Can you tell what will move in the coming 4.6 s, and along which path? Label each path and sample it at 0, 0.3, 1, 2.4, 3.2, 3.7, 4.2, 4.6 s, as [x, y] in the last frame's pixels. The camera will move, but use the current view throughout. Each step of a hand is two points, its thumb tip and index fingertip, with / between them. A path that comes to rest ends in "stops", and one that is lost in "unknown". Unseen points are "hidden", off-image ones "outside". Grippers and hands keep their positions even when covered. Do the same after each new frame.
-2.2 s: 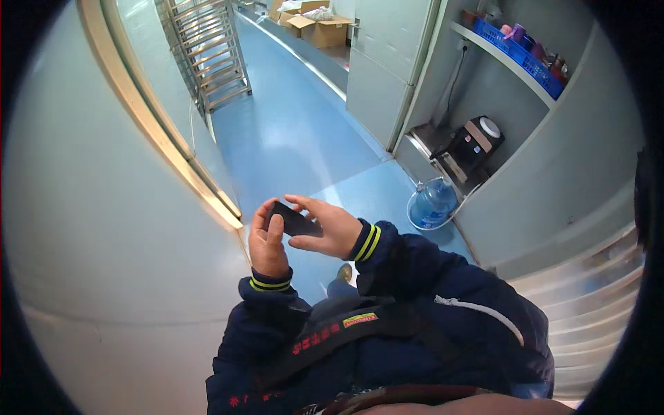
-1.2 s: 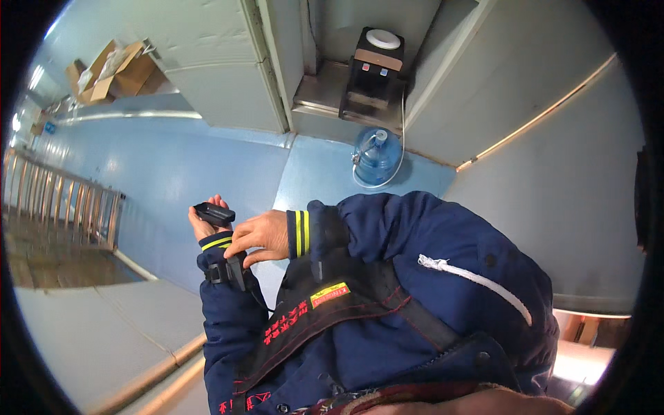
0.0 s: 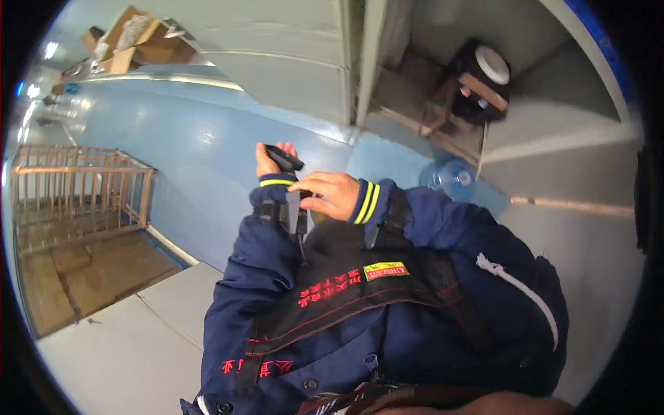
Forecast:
small black plastic cases: [283, 158] [325, 185] [371, 235] [399, 297] [419, 338] [410, 359] [423, 400] [417, 395]
left hand: [257, 143]/[275, 146] [302, 174]/[323, 173] [350, 229]/[370, 224] [380, 291]/[397, 286] [404, 335]/[420, 330] [388, 362]/[400, 350] [410, 396]/[424, 384] [410, 388]/[410, 376]
right hand: [305, 209]/[294, 189] [339, 244]/[330, 231] [399, 292]/[391, 293] [425, 369]/[408, 364] [436, 397]/[422, 400] [438, 403]/[423, 399] [423, 404]/[419, 403] [419, 399]/[413, 399]

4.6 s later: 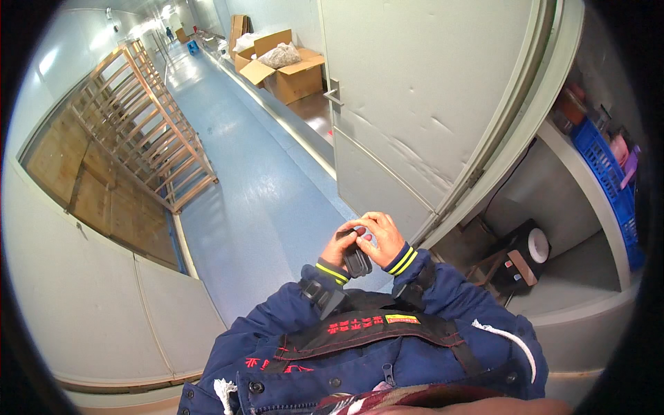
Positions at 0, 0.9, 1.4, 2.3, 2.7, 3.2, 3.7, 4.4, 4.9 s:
small black plastic cases: [356, 257] [344, 214] [349, 216] [344, 230] [323, 243] [320, 246] [318, 259] [316, 270] [321, 262]
left hand: [354, 232]/[359, 223] [340, 226]/[322, 202] [379, 277]/[378, 253] [359, 264]/[368, 264] [335, 276]/[348, 278] [332, 293]/[341, 283] [335, 306]/[341, 296] [340, 320]/[351, 308] [304, 278]/[324, 289]
right hand: [361, 242]/[356, 224] [344, 205]/[341, 195] [348, 207]/[349, 196] [342, 223]/[344, 210] [322, 237]/[324, 224] [319, 239]/[322, 227] [317, 253]/[318, 239] [320, 269]/[311, 248] [324, 256]/[313, 243]

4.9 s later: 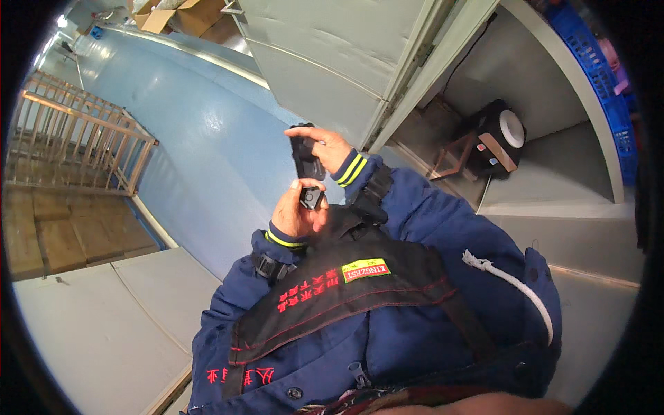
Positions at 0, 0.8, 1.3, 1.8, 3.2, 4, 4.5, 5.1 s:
small black plastic cases: [305, 154] [341, 163] [330, 91] hidden [258, 46] [142, 77] [157, 86] [176, 97]
clear plastic bag: hidden hidden hidden hidden [180, 47] [94, 66] [105, 79] [112, 69]
left hand: [292, 179]/[320, 184] [342, 167]/[354, 149] [308, 109]/[307, 79] [271, 70]/[276, 66] [177, 57]/[182, 51] [120, 90]/[120, 80] [143, 105]/[148, 92] [121, 100]/[125, 94]
right hand: [306, 145]/[288, 134] [347, 140]/[331, 134] [329, 92]/[331, 78] unknown

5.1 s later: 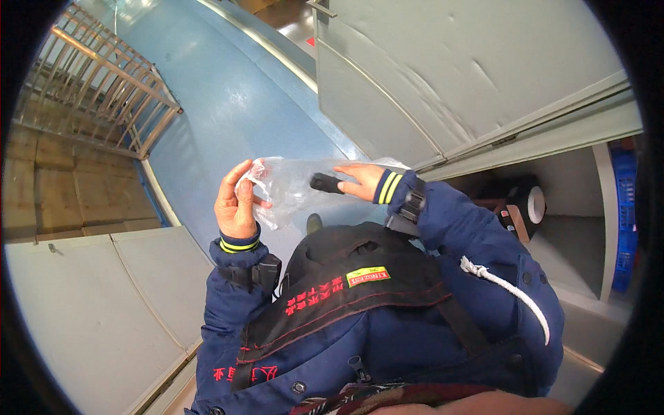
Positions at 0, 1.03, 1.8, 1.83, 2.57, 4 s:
small black plastic cases: [326, 184] [244, 157] hidden hidden hidden hidden
clear plastic bag: [296, 187] [285, 148] [288, 142] [283, 144] [238, 192] [296, 165]
left hand: [245, 182]/[246, 162] [171, 159]/[179, 128] [264, 175]/[300, 160] [261, 173]/[296, 157] [223, 142]/[251, 143] [296, 159]/[298, 157]
right hand: [338, 184]/[332, 164] [311, 191]/[307, 137] [283, 180]/[271, 158] [283, 184]/[270, 162] [296, 232]/[273, 222] [311, 159]/[305, 141]

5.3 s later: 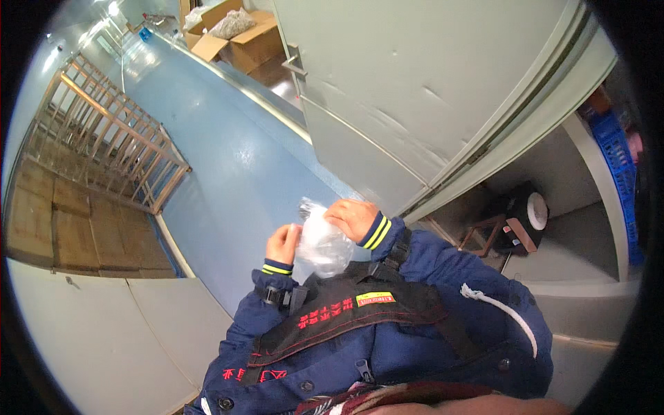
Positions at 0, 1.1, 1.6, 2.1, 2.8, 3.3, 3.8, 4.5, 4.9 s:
clear plastic bag: [323, 242] [398, 212] [613, 159] hidden hidden hidden hidden hidden hidden
left hand: [297, 227]/[301, 228] [388, 220]/[399, 200] [383, 199]/[394, 187] [377, 184]/[381, 181] [388, 188]/[394, 186] [360, 244]/[373, 247] [351, 353]/[355, 356] outside outside
right hand: [332, 220]/[329, 218] [411, 209]/[412, 196] [608, 163]/[614, 138] unknown

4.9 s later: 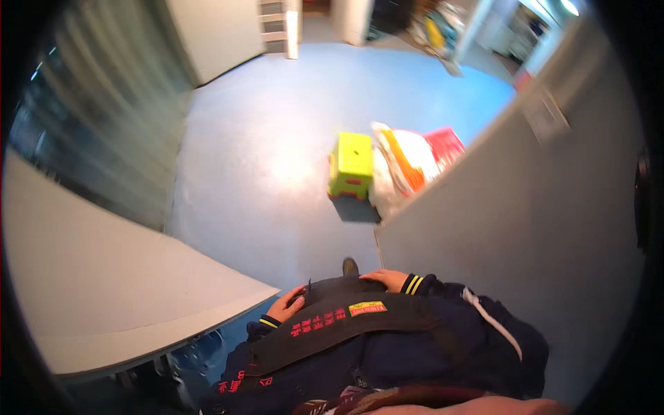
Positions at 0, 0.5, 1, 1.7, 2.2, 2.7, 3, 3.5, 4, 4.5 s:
translucent plastic strip curtain: [109, 119] [109, 119] [109, 119] [109, 119] [138, 39] hidden hidden hidden hidden hidden
left hand: [303, 297]/[304, 285] [275, 232]/[273, 228] [205, 158]/[206, 158] [131, 93]/[127, 91] [72, 137]/[61, 140] [89, 130]/[88, 132] [71, 149]/[70, 151] [71, 115]/[72, 115] [61, 123]/[63, 124] [52, 121]/[54, 121]
right hand: [376, 294]/[358, 276] [329, 199]/[320, 200] [255, 106]/[241, 107] [126, 80]/[119, 78] [143, 27]/[140, 16] [99, 80]/[97, 81] [79, 107]/[78, 111] [76, 101]/[76, 107] [65, 109]/[67, 114] [57, 109]/[59, 112]

